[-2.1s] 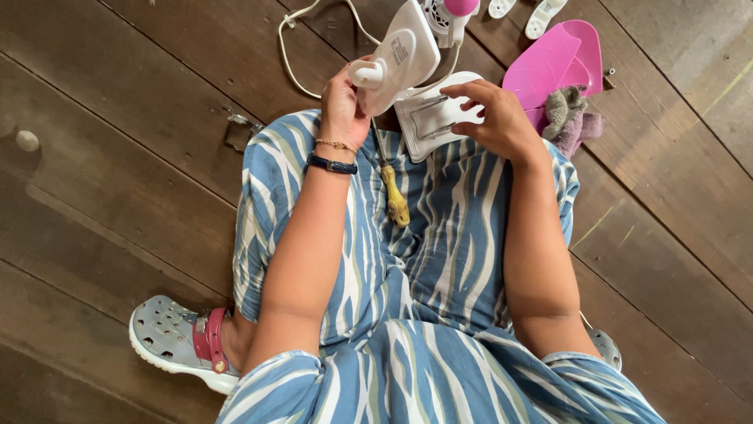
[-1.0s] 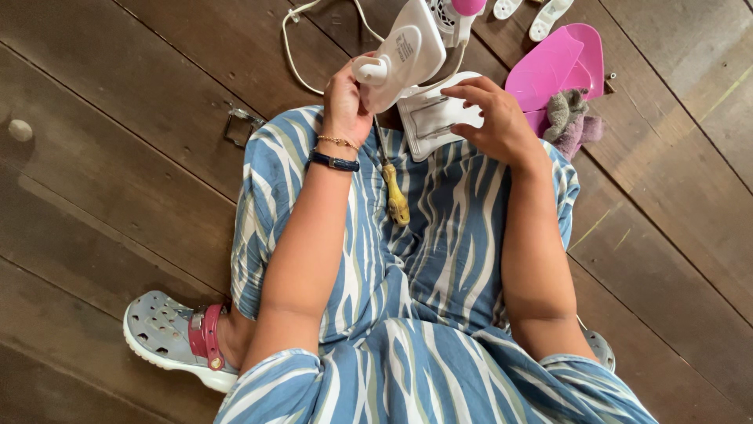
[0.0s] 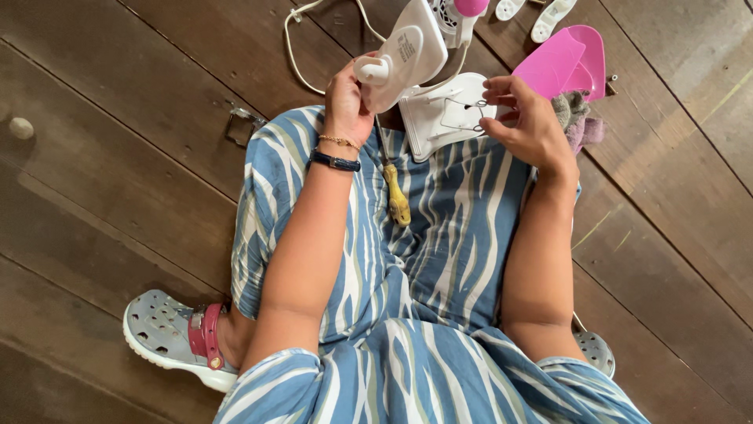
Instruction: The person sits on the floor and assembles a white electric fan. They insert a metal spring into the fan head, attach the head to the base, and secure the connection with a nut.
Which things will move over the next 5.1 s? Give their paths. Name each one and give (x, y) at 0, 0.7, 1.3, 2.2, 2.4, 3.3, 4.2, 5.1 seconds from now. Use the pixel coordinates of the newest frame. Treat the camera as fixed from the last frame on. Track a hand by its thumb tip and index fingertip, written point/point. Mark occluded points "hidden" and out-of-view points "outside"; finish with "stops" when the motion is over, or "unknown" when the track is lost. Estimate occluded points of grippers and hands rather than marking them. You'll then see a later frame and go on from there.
right hand: (481, 122)/(488, 84) (492, 100)/(489, 98) (478, 106)/(471, 98) (457, 97)/(450, 89) (456, 96)/(450, 88) (479, 109)/(473, 78) stops

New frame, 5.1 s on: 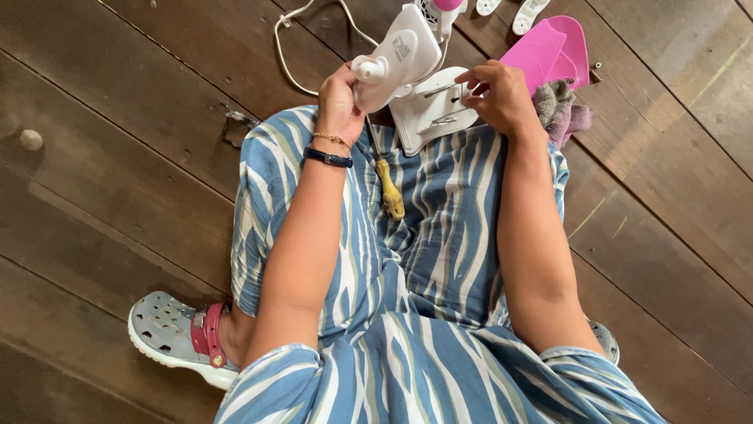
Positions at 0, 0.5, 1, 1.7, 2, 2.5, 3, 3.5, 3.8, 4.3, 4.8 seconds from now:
white clamp plate with mounting post: (397, 59) (438, 76) (480, 64) (467, 63) (459, 70) (449, 82) (448, 82) (466, 72) (472, 66) (449, 77) (432, 94)
white clamp base plate with keyhole: (433, 108) (441, 118) (441, 118) (440, 110) (440, 112) (441, 123) (441, 123) (444, 114) (448, 110) (439, 125) (439, 125)
left hand: (359, 70)/(369, 57) (395, 74)/(408, 71) (389, 68)/(406, 63) (409, 100)/(415, 82) (405, 101)/(417, 80) (403, 73)/(420, 87) (416, 94)/(420, 83) (436, 123)/(424, 76) (446, 127)/(436, 75) (382, 80)/(401, 79) (381, 102)/(399, 83)
right hand: (465, 101)/(459, 79) (496, 50)/(474, 45) (524, 53)/(512, 42) (505, 54)/(494, 58) (500, 59)/(486, 63) (485, 67)/(475, 61) (483, 65)/(476, 55) (501, 64)/(484, 59) (508, 62)/(491, 48) (493, 73)/(492, 48) (468, 92)/(472, 56)

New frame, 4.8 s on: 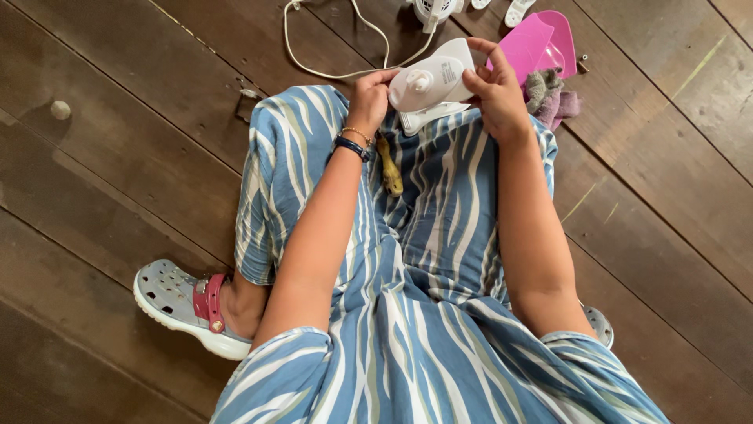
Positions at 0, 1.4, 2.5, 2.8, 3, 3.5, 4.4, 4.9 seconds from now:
white clamp plate with mounting post: (432, 78) (442, 43) (421, 87) (424, 82) (410, 69) (400, 53) (398, 49) (407, 51)
white clamp base plate with keyhole: (432, 115) (432, 115) (432, 115) (432, 115) (432, 115) (448, 84) (460, 68) (460, 68)
metal wire spring: (448, 96) (448, 96) (448, 96) (448, 96) (448, 96) (454, 85) (438, 67) (429, 69)
left hand: (385, 88)/(402, 72) (427, 93)/(429, 76) (388, 90)/(397, 72) (412, 105)/(403, 62) (412, 99)/(410, 81) (386, 74)/(416, 38) (386, 75)/(409, 34) (397, 84)/(417, 38)
right hand: (463, 71)/(467, 40) (463, 67)/(465, 38) (465, 65)/(456, 53) (458, 60)/(453, 49) (470, 50)/(461, 35) (469, 101)/(461, 64) (462, 71)/(462, 51) (447, 67)/(455, 49)

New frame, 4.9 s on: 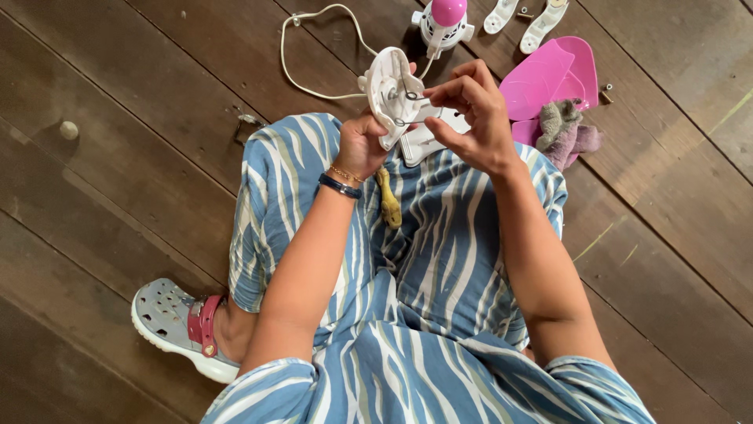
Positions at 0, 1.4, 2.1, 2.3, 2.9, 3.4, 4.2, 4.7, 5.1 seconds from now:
white clamp plate with mounting post: (392, 94) (392, 92) (394, 92) (395, 92) (392, 87) (374, 83) (378, 84) stops
white clamp base plate with keyhole: (433, 134) (433, 134) (433, 134) (433, 134) (433, 134) (433, 134) (432, 119) stops
metal wire spring: (418, 110) (408, 105) (410, 103) (411, 103) (418, 96) (455, 109) (459, 112) (447, 117) (445, 118)
left hand: (379, 129)/(404, 79) (380, 127)/(413, 74) (388, 124)/(412, 87) (388, 124)/(414, 94) (393, 123)/(410, 89) (376, 111)/(381, 84) (377, 113)/(381, 88) (379, 114)/(386, 88) (381, 117)/(388, 95)
right hand: (428, 118)/(437, 98) (414, 121)/(431, 95) (424, 114)/(435, 91) (421, 115)/(433, 93) (424, 110)/(436, 91) (467, 120)/(471, 97) (472, 125)/(468, 91) (461, 128)/(452, 96) (456, 130)/(452, 100)

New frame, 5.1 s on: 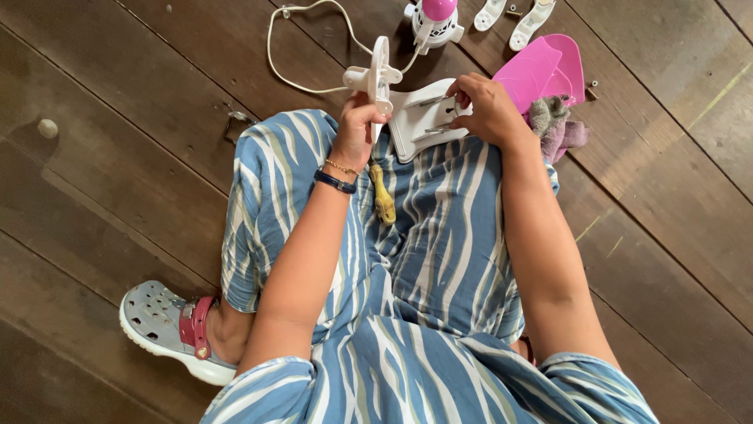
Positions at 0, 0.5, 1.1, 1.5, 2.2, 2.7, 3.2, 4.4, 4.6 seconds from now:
white clamp plate with mounting post: (379, 82) (382, 84) (414, 101) (425, 103) (437, 106) stops
white clamp base plate with keyhole: (428, 118) (429, 118) (449, 120) (449, 120) (449, 120) (449, 120) (447, 120) (433, 116) (433, 114)
metal wire spring: (441, 114) (439, 114) (448, 114) (448, 114) (448, 114) (457, 113) (449, 113) (443, 111) (444, 109)
left hand: (378, 114)/(384, 91) (376, 117)/(385, 92) (423, 141)/(417, 81) (428, 140)/(423, 90) (436, 142)/(435, 87) (436, 143)/(436, 84) (434, 137)/(433, 81) (427, 133)/(429, 80) (426, 130)/(430, 79)
right hand: (454, 127)/(449, 96) (455, 126)/(450, 91) (483, 89)/(476, 75) (481, 92)/(472, 76) (462, 99)/(456, 89) (473, 83)/(456, 82) (465, 124)/(455, 80) (460, 119)/(450, 95) (458, 121)/(449, 94)

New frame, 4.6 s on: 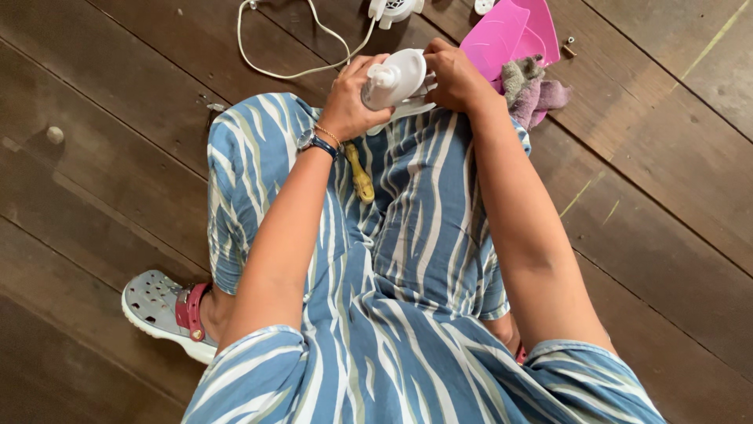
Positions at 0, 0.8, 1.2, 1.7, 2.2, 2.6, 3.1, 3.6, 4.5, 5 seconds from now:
left hand: (390, 109)/(388, 58) (386, 112)/(385, 51) (384, 109)/(378, 50) (382, 122)/(365, 48) (351, 100)/(352, 72) (352, 93)/(352, 71) (356, 90)/(349, 58) (357, 91)/(352, 60) (385, 102)/(379, 46) (382, 91)/(374, 61)
right hand: (428, 100)/(416, 73) (417, 95)/(411, 64) (405, 98)/(408, 53) (396, 74)/(414, 74) (395, 72)/(397, 72) (400, 77)/(396, 75) (400, 70)/(397, 69) (400, 63)/(403, 59) (418, 80)/(406, 70) (425, 65)/(435, 64)

